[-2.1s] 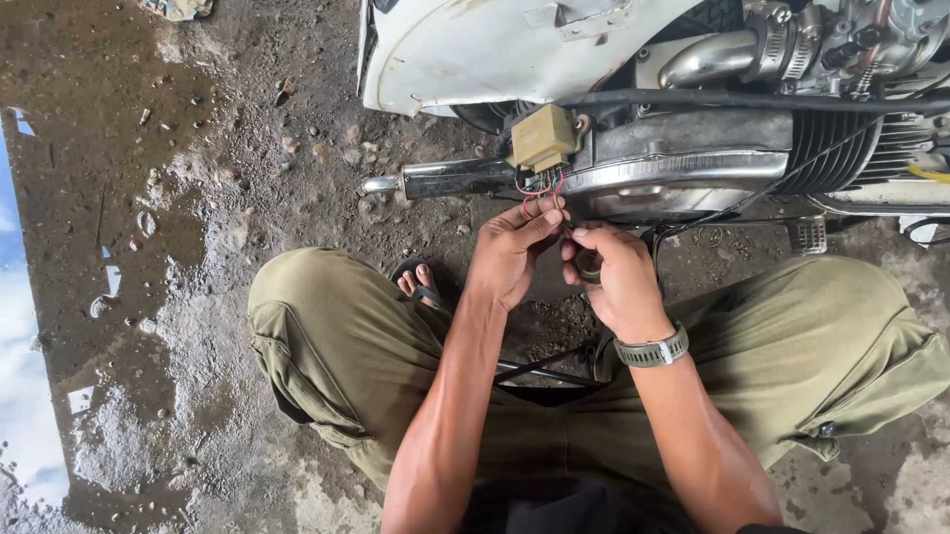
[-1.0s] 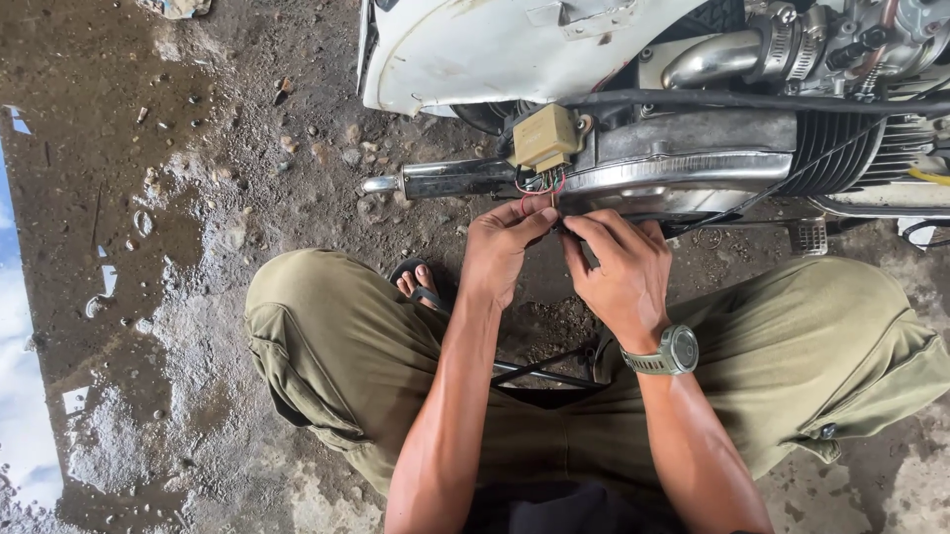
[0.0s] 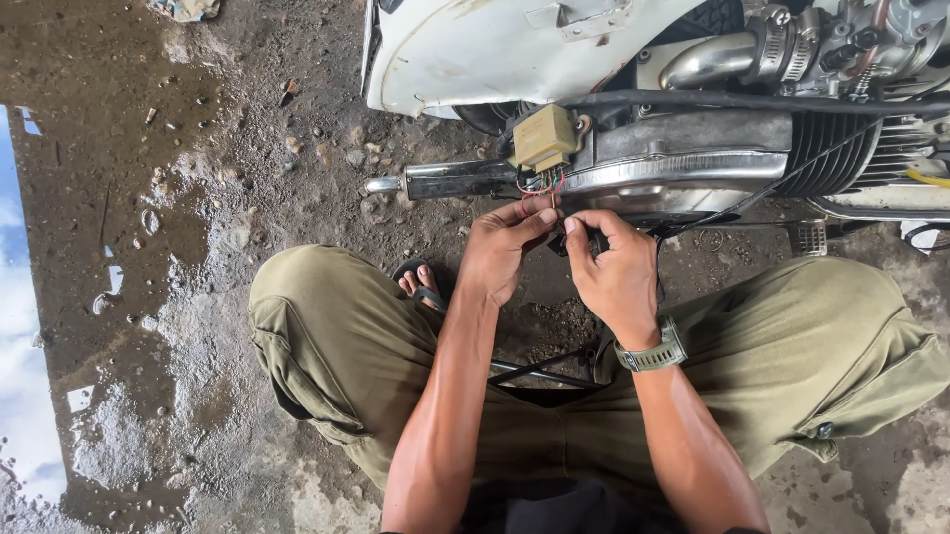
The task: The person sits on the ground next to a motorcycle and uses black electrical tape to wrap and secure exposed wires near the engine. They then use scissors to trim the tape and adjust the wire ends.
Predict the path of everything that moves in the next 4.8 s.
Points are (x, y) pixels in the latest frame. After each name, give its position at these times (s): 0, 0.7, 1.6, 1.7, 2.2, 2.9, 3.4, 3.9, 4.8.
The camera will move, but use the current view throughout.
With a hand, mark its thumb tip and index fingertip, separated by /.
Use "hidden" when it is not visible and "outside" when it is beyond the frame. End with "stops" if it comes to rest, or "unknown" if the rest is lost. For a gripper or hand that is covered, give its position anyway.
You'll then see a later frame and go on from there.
black electrical tape roll: (595, 242) (592, 254) (595, 243) (595, 241) (589, 240) (591, 240) (583, 244) (585, 248) (610, 255)
left hand: (556, 212)/(551, 202) (554, 209)/(555, 200) (544, 219)/(543, 210) (544, 221)/(544, 210) (537, 236)/(545, 214) (557, 229)/(549, 223) (530, 213)/(538, 214) (531, 212)/(533, 211) (557, 212)/(558, 214)
right hand: (576, 220)/(570, 224) (563, 245)/(558, 239) (569, 226)/(563, 201) (567, 225)/(559, 200) (562, 218)/(552, 206) (568, 216)/(553, 201) (557, 222)/(547, 225) (554, 232)/(552, 239) (569, 237)/(584, 202)

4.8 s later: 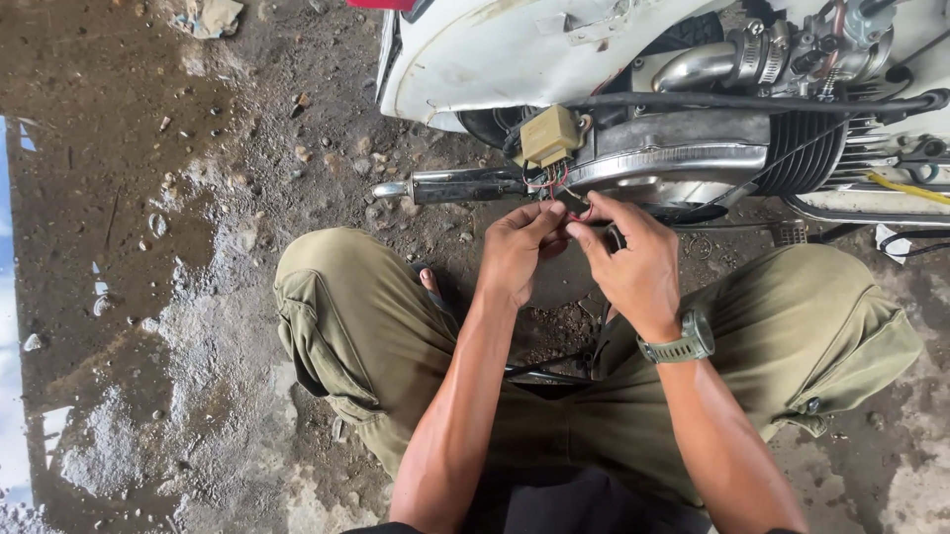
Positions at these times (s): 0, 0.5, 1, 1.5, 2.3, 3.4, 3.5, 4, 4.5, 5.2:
left hand: (562, 205)/(561, 209) (571, 202)/(577, 196) (567, 205)/(574, 197) (565, 207)/(570, 200) (561, 210)/(568, 204) (564, 209)/(571, 195) (559, 209)/(565, 196) (571, 261)/(574, 243) (608, 264)/(601, 229) (603, 264)/(600, 245)
right hand: (575, 223)/(589, 190) (588, 207)/(589, 185) (576, 222)/(574, 197) (577, 222)/(581, 210) (577, 215)/(577, 209) (586, 223)/(589, 217) (581, 223)/(584, 212) (607, 260)/(620, 218) (648, 234)/(616, 227) (627, 259)/(632, 235)

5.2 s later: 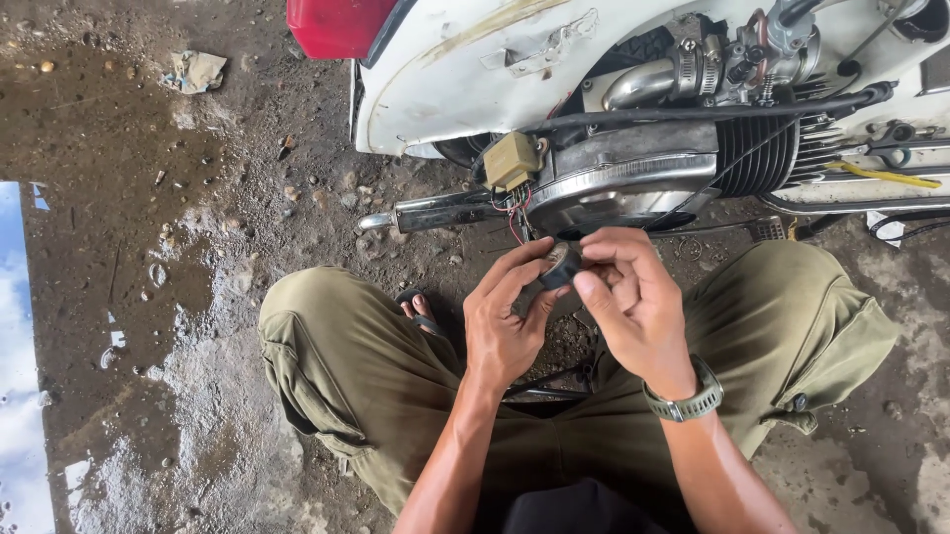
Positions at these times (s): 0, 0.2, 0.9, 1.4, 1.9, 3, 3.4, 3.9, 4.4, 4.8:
black electrical tape roll: (558, 266) (557, 262) (546, 269) (545, 267) (544, 268) (505, 273) (507, 275) (514, 276) (475, 270) (506, 277)
left hand: (564, 282)/(558, 264) (557, 281)/(559, 269) (547, 285)/(550, 278) (548, 285)/(550, 277) (548, 285)/(550, 280) (522, 294)/(513, 278) (518, 296)/(515, 281) (530, 295)/(522, 281) (479, 272)/(484, 279) (516, 280)/(513, 290)
right hand: (586, 276)/(588, 252) (574, 281)/(574, 267) (558, 283)/(560, 276) (558, 283)/(560, 278) (560, 282)/(560, 276) (515, 284)/(517, 276) (514, 285)/(518, 278) (523, 279)/(526, 274) (699, 255)/(696, 236) (621, 262)/(636, 245)

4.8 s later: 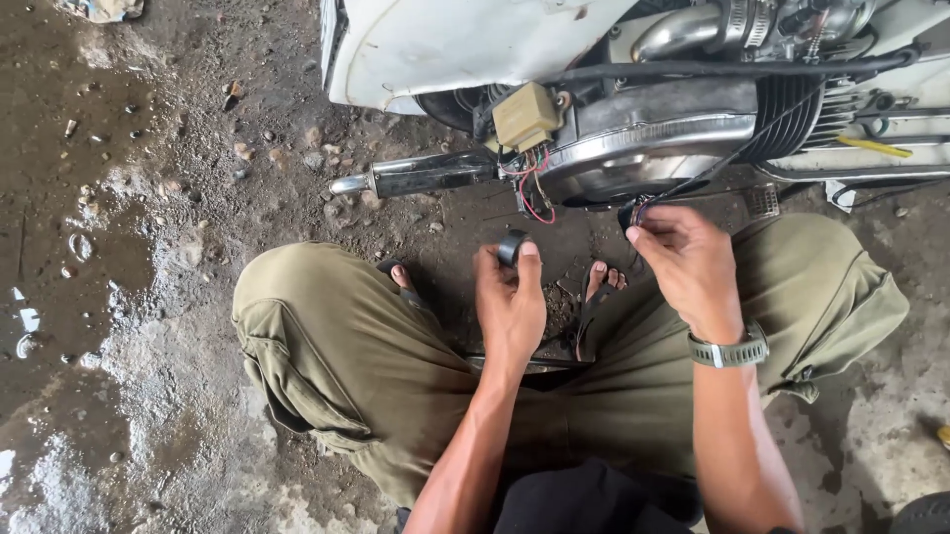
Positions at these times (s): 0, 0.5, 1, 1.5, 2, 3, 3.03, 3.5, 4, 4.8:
black electrical tape roll: (514, 249) (577, 273) (568, 267) (531, 260) (506, 233) (494, 237) (494, 237) (483, 235) (481, 235) (507, 239)
red and multicolored module wires: (534, 187) (534, 187) (534, 187) (534, 187) (529, 186) (521, 185) stops
black and purple wire harness: (638, 214) (638, 231) (635, 223) (632, 207) (613, 204) (627, 181) (629, 179) (630, 165) (620, 165) (624, 172)
left hand: (526, 252)/(521, 262) (620, 288)/(580, 278) (622, 289)/(572, 271) (569, 259)/(547, 254) (542, 218)/(520, 238) (523, 225)/(497, 244) (523, 224)/(496, 244) (511, 222)/(489, 239) (510, 220)/(486, 240) (544, 224)/(517, 244)
right hand: (633, 232)/(647, 213) (637, 238)/(640, 225) (634, 232)/(635, 219) (615, 229)/(626, 218) (598, 222)/(614, 217) (604, 200)/(618, 189) (606, 198)/(619, 187) (610, 177)/(626, 177) (586, 169)/(607, 175) (602, 182)/(617, 179)

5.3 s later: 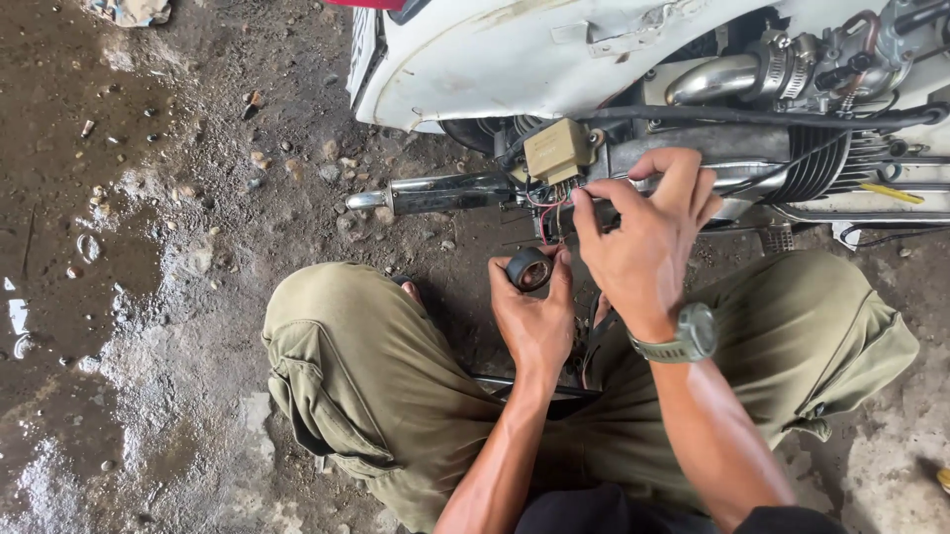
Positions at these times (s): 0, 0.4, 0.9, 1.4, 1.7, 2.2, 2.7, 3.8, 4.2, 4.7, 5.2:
black electrical tape roll: (530, 268) (522, 266) (519, 266) (503, 199) (506, 189) (502, 180) (507, 231) (549, 232) (533, 219) (526, 218) (539, 219)
red and multicolored module wires: (551, 215) (546, 214) (544, 214) (559, 194) (557, 193) (554, 192) (549, 193) (575, 194) (569, 189) stops
black and purple wire harness: (609, 212) (590, 206) (588, 204) (593, 201) (583, 205) (595, 210) (607, 216) (624, 231) (624, 225) (617, 222) (615, 218)
left hand: (562, 254)/(543, 267) (552, 252)/(529, 269) (550, 251)/(530, 268) (542, 183)/(514, 176) (548, 172)/(518, 178) (545, 164)/(513, 172) (545, 211)/(522, 223) (592, 212)/(558, 242) (573, 205)/(545, 234) (565, 203)/(538, 230) (591, 217)/(555, 225)
right hand: (579, 188)/(591, 195) (580, 194)/(584, 196) (579, 200)/(586, 201) (585, 194)/(595, 187) (586, 195)/(588, 197) (585, 204)/(588, 207) (590, 203)/(594, 207) (606, 207)/(615, 214) (601, 209)/(611, 210) (599, 201)/(597, 204) (601, 201)/(605, 209)

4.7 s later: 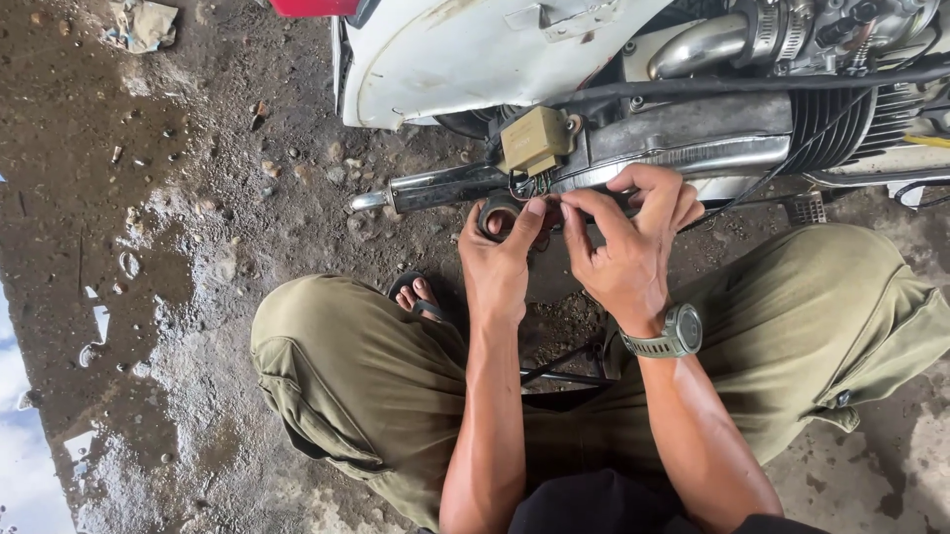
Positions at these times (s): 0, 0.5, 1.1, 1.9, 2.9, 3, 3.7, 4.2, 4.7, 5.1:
black and purple wire harness: (591, 217) (590, 212) (592, 211) (577, 203) (572, 210) (574, 212) (567, 204) (570, 205) (567, 204) (575, 204)
left hand: (538, 199)/(513, 229) (567, 212)/(530, 223) (554, 211)/(530, 217) (545, 208)/(524, 211) (557, 212)/(529, 215) (554, 214)/(527, 214) (549, 207)/(514, 220) (551, 204)/(519, 216) (546, 200)/(521, 208) (537, 200)/(513, 209)
right hand: (571, 195)/(568, 199) (574, 195)/(578, 204) (584, 194)/(577, 200) (579, 184)/(576, 190) (572, 207)/(562, 202) (564, 203)/(560, 203) (573, 180)/(567, 199) (586, 177)/(567, 197) (578, 177)/(561, 188) (561, 199)/(565, 194)

